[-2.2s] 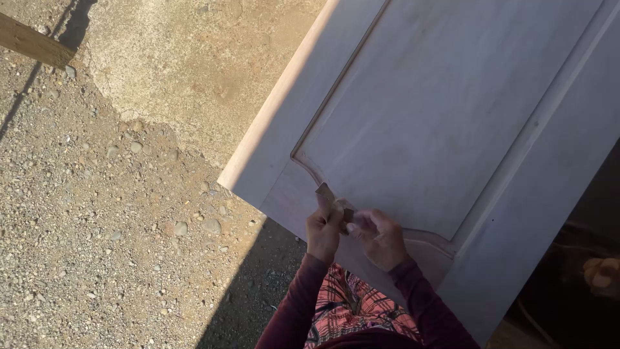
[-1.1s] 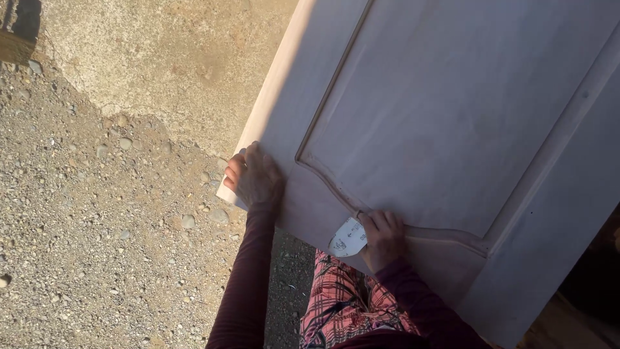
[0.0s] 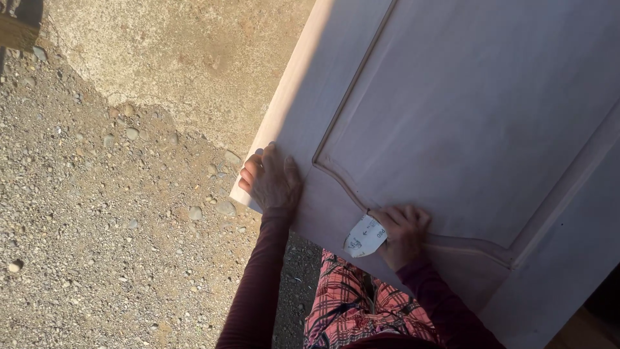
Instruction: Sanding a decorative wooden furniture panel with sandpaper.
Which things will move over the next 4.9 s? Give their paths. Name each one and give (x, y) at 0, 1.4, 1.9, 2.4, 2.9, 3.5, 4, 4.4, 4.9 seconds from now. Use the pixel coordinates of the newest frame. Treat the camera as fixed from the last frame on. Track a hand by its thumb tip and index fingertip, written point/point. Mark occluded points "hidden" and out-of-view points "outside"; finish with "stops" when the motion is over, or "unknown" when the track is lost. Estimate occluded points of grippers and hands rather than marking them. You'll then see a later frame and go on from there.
small piece of sandpaper: (366, 237) (334, 203) (334, 201) (333, 201) (330, 203) (317, 186) (318, 187) (344, 218) (349, 223)
left hand: (290, 158)/(268, 145) (292, 160)/(271, 146) (291, 160)/(269, 146) (289, 158)/(267, 143) (297, 192)/(279, 174) stops
right hand: (372, 232)/(370, 212) (341, 192)/(339, 178) (344, 199)/(346, 180) (344, 194)/(343, 179) (335, 197)/(337, 179) (329, 183)/(328, 170) (325, 186)/(329, 172) (349, 215)/(350, 194) (355, 217)/(358, 202)

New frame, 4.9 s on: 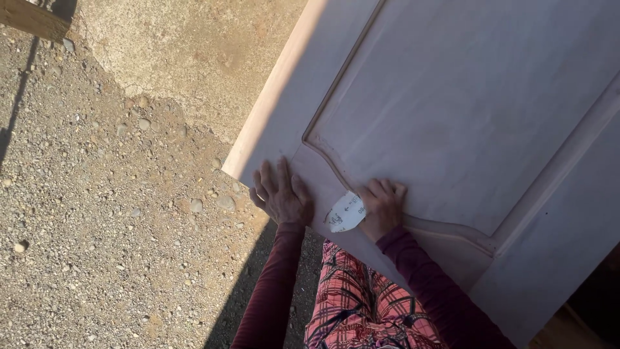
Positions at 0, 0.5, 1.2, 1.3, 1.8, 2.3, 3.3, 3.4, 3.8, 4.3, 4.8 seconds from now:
small piece of sandpaper: (346, 211) (351, 218) (313, 173) (329, 191) (341, 206) (327, 190) (331, 198) (358, 224) (325, 189) (318, 181) (310, 172)
right hand: (353, 207)/(357, 191) (358, 213)/(361, 195) (327, 171)/(329, 156) (342, 193)/(341, 172) (348, 201)/(350, 183) (340, 192)/(340, 175) (345, 198)/(343, 179) (364, 213)/(363, 198) (339, 186)/(339, 174) (331, 179)/(332, 167) (323, 168)/(325, 154)

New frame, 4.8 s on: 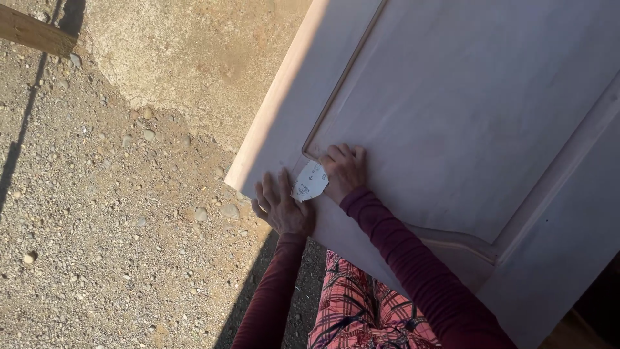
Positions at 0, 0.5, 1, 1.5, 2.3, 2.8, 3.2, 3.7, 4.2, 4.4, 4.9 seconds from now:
small piece of sandpaper: (311, 181) (313, 182) (320, 181) (319, 180) (322, 186) (350, 233) (359, 232) (354, 227) (348, 218) (376, 229) (386, 237)
left hand: (300, 192)/(282, 171) (302, 191)/(283, 168) (302, 184)/(285, 166) (304, 187)/(285, 167) (308, 193)/(289, 173) (308, 210)/(291, 196) unknown
right hand: (324, 178)/(325, 164) (327, 178)/(330, 165) (331, 180)/(333, 167) (331, 181)/(333, 166) (329, 176)/(337, 171) (364, 220)/(366, 223) (375, 231)/(380, 231) (376, 231)/(375, 227) (364, 219)/(369, 222) (391, 228)/(393, 226) (401, 234)/(406, 232)

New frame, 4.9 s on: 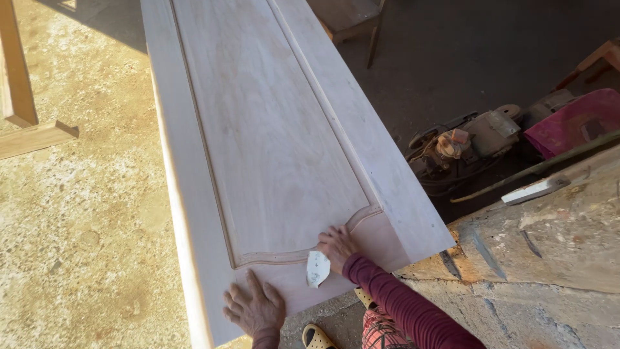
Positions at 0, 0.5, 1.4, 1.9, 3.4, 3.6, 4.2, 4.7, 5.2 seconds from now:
small piece of sandpaper: (318, 268) (317, 265) (306, 269) (296, 269) (293, 275) (326, 266) (310, 273) (324, 282) (283, 279)
left hand: (267, 285)/(246, 273) (270, 282)/(249, 270) (274, 275)/(253, 263) (267, 276)/(247, 263) (271, 277)/(252, 263) (270, 280)/(253, 263) (278, 277)/(259, 259) (320, 302)/(325, 250) (274, 276)/(282, 260)
right hand: (324, 257)/(324, 253) (324, 253)/(322, 251) (314, 253)/(313, 253) (307, 260)/(302, 253) (307, 264)/(301, 255) (329, 257)/(326, 249) (323, 268)/(306, 249) (383, 84)/(396, 81) (380, 163)/(383, 142)

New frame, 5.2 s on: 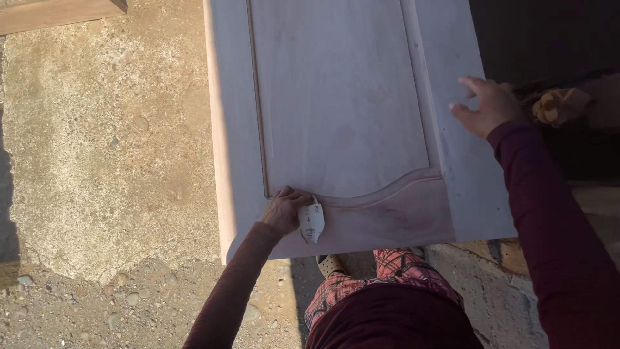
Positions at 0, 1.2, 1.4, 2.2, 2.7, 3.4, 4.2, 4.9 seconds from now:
small piece of sandpaper: (311, 221) (329, 225) (363, 229) (295, 205) (269, 192) (271, 195) (267, 155) (269, 106)
left hand: (302, 217)/(313, 203) (324, 216)/(334, 205) (358, 221)/(364, 208) (281, 208)/(277, 193) (276, 200)/(271, 196) (281, 202)/(276, 189) (277, 155)/(272, 148) (278, 112)/(270, 103)
right hand: (452, 109)/(463, 80) (446, 172)/(467, 152) (417, 184)/(432, 160) (312, 231)/(314, 203) (332, 234)/(333, 215) (340, 158)/(352, 134) (337, 142)/(353, 118) (340, 137)/(358, 115)

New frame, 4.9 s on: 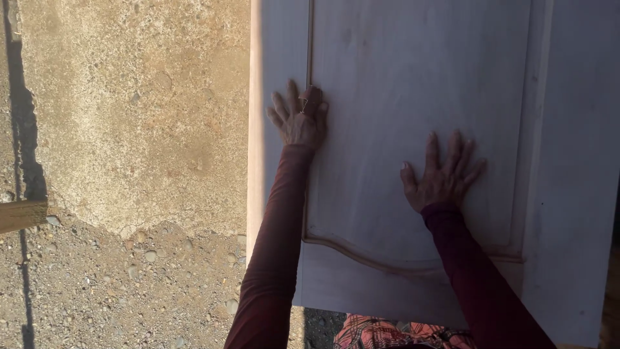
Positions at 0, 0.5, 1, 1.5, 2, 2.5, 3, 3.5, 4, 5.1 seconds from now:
small piece of sandpaper: (312, 101) (311, 118) (309, 139) (311, 153) (314, 181) (311, 219) (312, 217) (312, 185) (312, 150) (318, 256)
left hand: (324, 111)/(314, 94) (323, 126)/(313, 109) (323, 142)/(310, 127) (322, 155)/(311, 143) (321, 181)/(315, 168) (321, 216)/(314, 201) (323, 218)/(316, 204) (324, 192)/(316, 177) (325, 154)/(318, 137) (310, 269)/(320, 253)
right hand: (404, 166)/(434, 135) (405, 166)/(434, 136) (404, 169)/(434, 138) (404, 168)/(434, 139) (405, 169)/(435, 140) (407, 167)/(433, 139) (410, 164)/(436, 137) (410, 164)/(438, 136) (411, 164)/(437, 136) (414, 230)/(427, 198)

